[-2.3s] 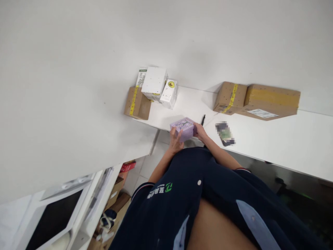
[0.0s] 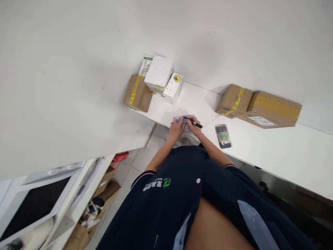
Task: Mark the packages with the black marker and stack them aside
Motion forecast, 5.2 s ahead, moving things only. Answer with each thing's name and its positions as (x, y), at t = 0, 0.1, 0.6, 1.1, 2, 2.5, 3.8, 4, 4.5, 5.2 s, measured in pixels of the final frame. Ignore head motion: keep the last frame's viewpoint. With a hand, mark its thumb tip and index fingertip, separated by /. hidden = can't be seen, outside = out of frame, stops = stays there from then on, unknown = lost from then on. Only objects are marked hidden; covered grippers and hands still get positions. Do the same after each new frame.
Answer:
small purple box: (184, 123) (184, 123) (184, 124) (185, 124) (185, 124) (182, 123) (180, 121) (185, 123) (185, 123) (164, 115)
black marker: (194, 122) (194, 122) (199, 122) (203, 126) stops
smartphone: (223, 136) (223, 136) (223, 136) (223, 136) (220, 134) (198, 126) (195, 130) (210, 129) (237, 141) (237, 143)
left hand: (184, 124)/(182, 117) (184, 124)/(182, 117) (185, 124)/(182, 118) (184, 125)/(182, 118) (184, 125)/(181, 118) (183, 125)/(181, 118) (184, 125)/(182, 118) (184, 125)/(181, 118) (183, 134)/(181, 118) (158, 117)/(158, 117)
right hand: (188, 120)/(188, 119) (188, 120)/(188, 119) (193, 118)/(193, 118) (204, 126)/(201, 120) (216, 133)/(221, 130) (204, 121)/(191, 122) (199, 124)/(189, 125) (215, 124)/(206, 125) (230, 140)/(242, 138) (226, 135)/(233, 131)

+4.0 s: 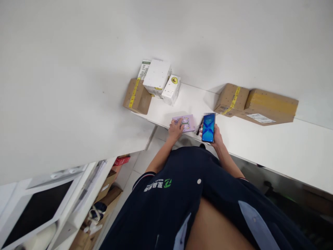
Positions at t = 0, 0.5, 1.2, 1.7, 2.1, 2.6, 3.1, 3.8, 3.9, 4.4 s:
small purple box: (184, 124) (184, 124) (163, 117) (153, 109) (151, 102) stops
black marker: (199, 127) (199, 127) (199, 127) (199, 127) (199, 127) (199, 127) (196, 127) (189, 131) (192, 132) (219, 121)
smartphone: (209, 128) (237, 139) stops
small cardboard box with yellow tape and printed logo: (232, 100) (232, 100) (232, 100) (232, 100) (232, 100) (231, 100) (218, 103) (196, 104) stops
left hand: (183, 125)/(180, 119) (182, 134)/(180, 119) (158, 119)/(158, 119) (152, 114)/(150, 115) (147, 111)/(149, 112) (188, 129)/(187, 129) (194, 134)/(192, 135) (190, 137)/(189, 141) (193, 138)/(191, 141) (193, 121)/(192, 114)
right hand: (214, 123)/(205, 124) (230, 139)/(242, 136) (225, 133)/(233, 129) (219, 132)/(224, 128) (224, 116)/(233, 110) (218, 102)/(232, 98) (207, 108)/(218, 102) (190, 117)/(195, 113) (193, 124)/(196, 125) (217, 125)/(219, 124)

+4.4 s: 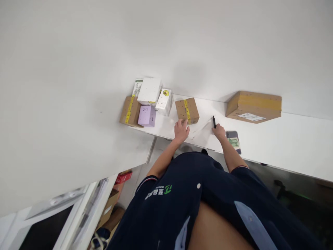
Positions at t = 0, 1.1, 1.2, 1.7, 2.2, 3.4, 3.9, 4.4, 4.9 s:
small cardboard box with yellow tape and printed logo: (187, 111) (190, 129) (190, 129) (190, 129) (187, 125) (188, 136) (185, 129) stops
left hand: (188, 128)/(187, 121) (180, 142)/(180, 139) (179, 141)/(180, 138) (176, 135)/(179, 134) (177, 131)/(177, 126) unknown
right hand: (213, 129)/(216, 128) (200, 140)/(197, 136) (201, 139)/(197, 135) (203, 131)/(202, 130) (198, 124)/(196, 123) (202, 131)/(198, 134) (197, 130)/(196, 129) (202, 130)/(200, 129) (210, 125)/(211, 120)

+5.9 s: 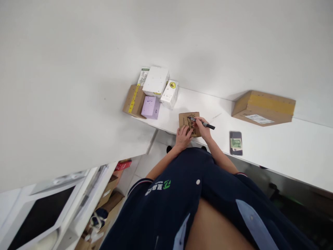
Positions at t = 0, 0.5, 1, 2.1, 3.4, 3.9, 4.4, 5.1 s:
smartphone: (236, 143) (236, 143) (236, 143) (236, 143) (214, 129) (189, 129) stops
small cardboard box with yellow tape and printed logo: (190, 124) (189, 124) (189, 124) (190, 125) (190, 124) (196, 119) stops
right hand: (197, 119)/(195, 119) (192, 124)/(192, 123) (190, 125)/(191, 124) (209, 125)/(207, 120) (218, 130)/(211, 130) (194, 123)/(183, 125) (194, 125)/(184, 128) (193, 124)/(185, 125)

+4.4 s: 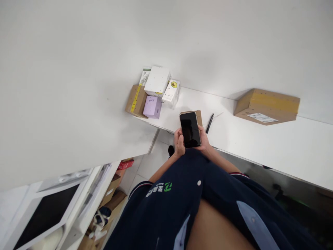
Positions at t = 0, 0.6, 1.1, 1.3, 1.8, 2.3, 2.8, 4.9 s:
smartphone: (190, 129) (190, 128) (190, 127) (191, 128) (220, 124) (238, 139) stops
small cardboard box with yellow tape and printed logo: (197, 119) (197, 119) (197, 119) (197, 119) (192, 123) (191, 123) (191, 123) (144, 67)
long cardboard box with shipping label: (267, 106) (267, 106) (267, 106) (267, 106) (267, 106) (267, 106) (267, 106) (232, 99)
left hand: (181, 134)/(181, 130) (183, 135)/(182, 128) (183, 134)/(182, 127) (183, 134)/(182, 127) (187, 134)/(189, 130) (191, 139)/(190, 134) (185, 131)/(180, 125) (176, 121)/(177, 121)
right hand: (195, 124)/(186, 127) (194, 123)/(186, 124) (194, 122)/(185, 123) (195, 123)/(186, 123) (227, 121)/(216, 121) (232, 140)/(242, 137) (207, 126)/(207, 125) (245, 103)/(251, 103)

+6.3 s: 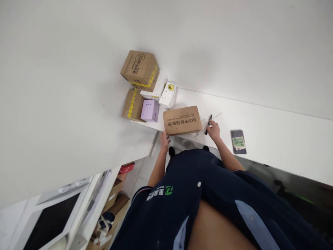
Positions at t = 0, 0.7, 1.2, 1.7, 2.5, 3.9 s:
black marker: (209, 124) (204, 122) (216, 123) (215, 113) (187, 121) (178, 123)
long cardboard box with shipping label: (183, 121) (184, 121) (191, 122) stops
left hand: (163, 131)/(166, 131) (169, 128)/(169, 128) (175, 134)/(174, 129) (177, 129)/(174, 124) (184, 129)/(183, 121) (174, 120)/(171, 117)
right hand: (207, 126)/(208, 121) (205, 119)/(203, 117) (215, 119)/(216, 118) (217, 113)/(211, 109) (186, 115)/(186, 114) (178, 118)/(179, 120)

